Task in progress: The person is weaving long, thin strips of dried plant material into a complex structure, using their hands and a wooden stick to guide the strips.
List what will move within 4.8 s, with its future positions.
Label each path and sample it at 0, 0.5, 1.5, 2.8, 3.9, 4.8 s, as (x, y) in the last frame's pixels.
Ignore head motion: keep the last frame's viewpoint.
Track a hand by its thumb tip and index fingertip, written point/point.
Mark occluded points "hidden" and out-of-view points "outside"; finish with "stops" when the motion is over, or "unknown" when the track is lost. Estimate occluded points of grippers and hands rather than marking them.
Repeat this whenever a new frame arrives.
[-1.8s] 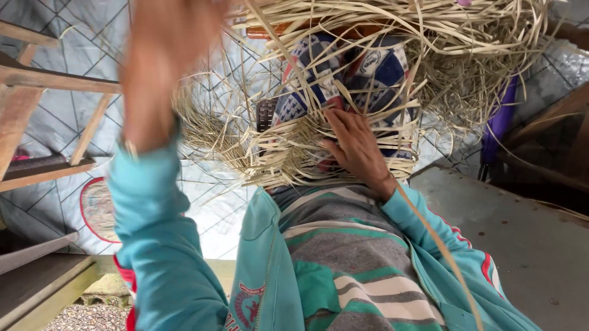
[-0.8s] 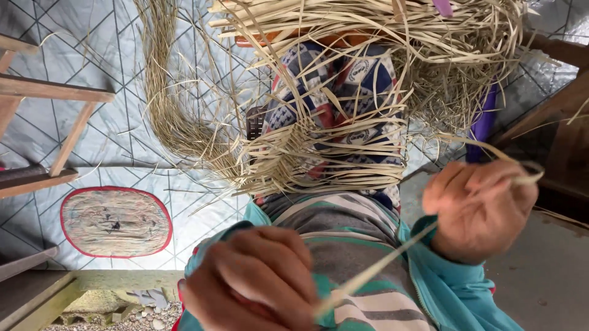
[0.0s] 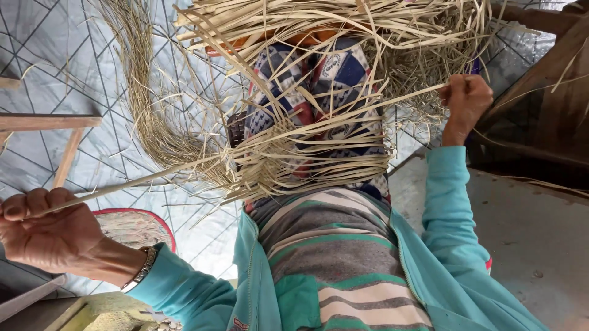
long dried leaf strip: (267, 140) (188, 170) (275, 124) (270, 56) (260, 82) outside
left hand: outside/(2, 213) (45, 177)/(43, 165) (185, 136)/(166, 129) outside/(12, 202) unknown
right hand: (456, 78)/(454, 78) (304, 84)/(302, 79) (343, 94)/(341, 95) (321, 74)/(320, 76) (319, 61)/(320, 60) (458, 88)/(449, 81)

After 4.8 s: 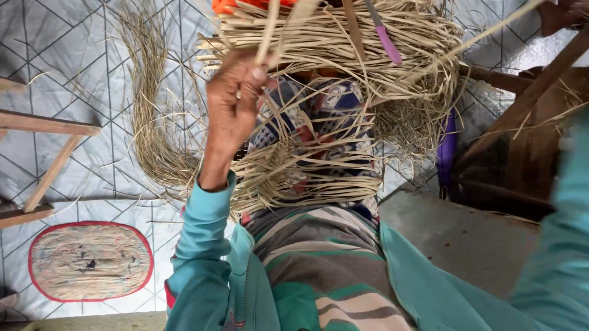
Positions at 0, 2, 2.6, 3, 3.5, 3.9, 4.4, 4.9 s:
flat wooden stick: (353, 28) hidden (313, 69) (358, 49) (401, 63) (466, 79) (513, 101) (372, 160)
long dried leaf strip: (299, 18) (230, 79) (303, 109) (333, 108) (309, 130) (274, 138) (309, 89) (322, 181)
left hand: (268, 70)/(277, 60) (269, 89)/(270, 92) (302, 116)/(306, 112) (315, 148)/(312, 156) (228, 196)/(235, 188) (79, 206)/(72, 219) (275, 126)/(265, 137) (327, 136)/(316, 146)
right hand: (441, 127)/(434, 122) (497, 23)/(479, 28) (294, 77)/(312, 101) (347, 27)/(354, 54) (395, 38)/(400, 59) (455, 79)/(460, 89) (522, 76)/(496, 73) (333, 138)/(319, 133)

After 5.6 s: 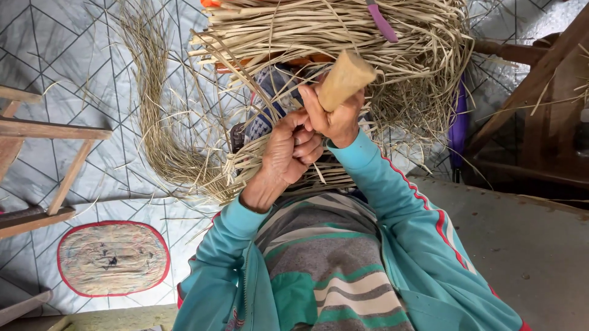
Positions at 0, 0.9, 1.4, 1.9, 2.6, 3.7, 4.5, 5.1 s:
flat wooden stick: (339, 87) (503, 79) (467, 72) (374, 70) (444, 86) (393, 58) (523, 58) (354, 98)
long dried leaf strip: (313, 158) (288, 101) (356, 93) (334, 118) (257, 115) (315, 73) (345, 91) (300, 76)
left hand: (308, 115)/(305, 128) (90, 114)/(85, 143) (312, 127)/(322, 127) (323, 141)/(323, 148) unknown
right hand: (304, 85)/(317, 102) (479, 76)/(472, 84) (449, 66)/(435, 63) (348, 74)/(355, 96) (433, 79)/(435, 97) (382, 36)/(386, 62) (510, 50)/(516, 71) (317, 86)/(318, 98)

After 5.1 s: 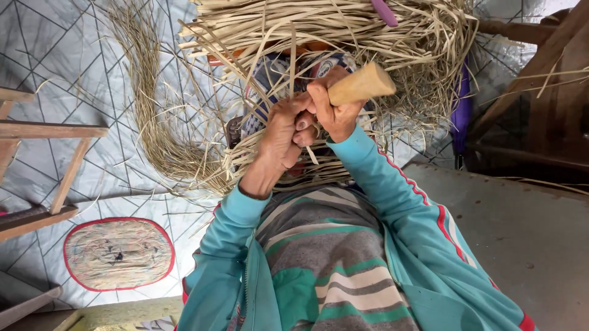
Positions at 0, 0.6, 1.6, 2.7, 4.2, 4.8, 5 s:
flat wooden stick: (350, 90) (390, 44) (464, 55) (362, 52) (354, 104) (384, 30) (423, 19)
long dried leaf strip: (293, 69) (255, 60) (260, 88) (338, 88) (330, 75) (325, 78) (334, 105)
left hand: (305, 94)/(311, 110) (258, 112)/(255, 120) unknown
right hand: (310, 79)/(312, 92) (375, 27)/(372, 37) (453, 48)/(454, 64) (343, 62)/(351, 82) (319, 96)/(322, 92) (366, 26)/(373, 57) outside/(414, 29)

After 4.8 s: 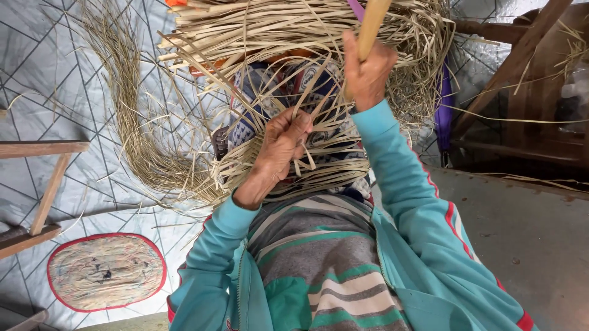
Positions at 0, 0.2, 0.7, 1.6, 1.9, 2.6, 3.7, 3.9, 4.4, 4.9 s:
flat wooden stick: (366, 39) (403, 26) (505, 31) (341, 88) (359, 62) (476, 93) (364, 44) (374, 28) (453, 49) (326, 66)
long dried leaf strip: (311, 87) (321, 113) (369, 118) (320, 86) (324, 102) hidden (291, 69) (336, 94) (336, 96) (329, 105)
left hand: (306, 118)/(308, 129) (301, 132)/(301, 143) (299, 168)/(297, 176) (324, 124)/(325, 107) (325, 126)/(322, 132) (212, 68)/(227, 84) (307, 89)/(329, 102) (317, 109)/(329, 133) (302, 140)/(302, 151) (332, 127)/(320, 146)
right hand: (348, 35)/(357, 64) (395, 8)/(396, 35) outside/(520, 11) (316, 101)/(327, 124) (334, 71)/(345, 100) (508, 58)/(499, 58) (343, 31)/(340, 56) (363, 7)/(369, 34) outside (314, 75)/(336, 98)

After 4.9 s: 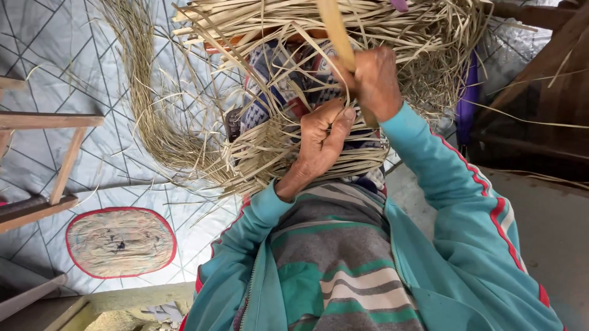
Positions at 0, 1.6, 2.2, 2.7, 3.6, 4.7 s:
flat wooden stick: (344, 51) hidden (356, 42) (432, 27) hidden hidden
long dried leaf strip: (346, 92) (364, 98) (331, 105) (304, 72) (385, 91) (308, 123)
left hand: (350, 115)/(336, 134) (294, 142)/(302, 169) (323, 132)/(318, 158) (269, 142)/(283, 150) (289, 136)/(291, 131) (284, 131)/(279, 126)

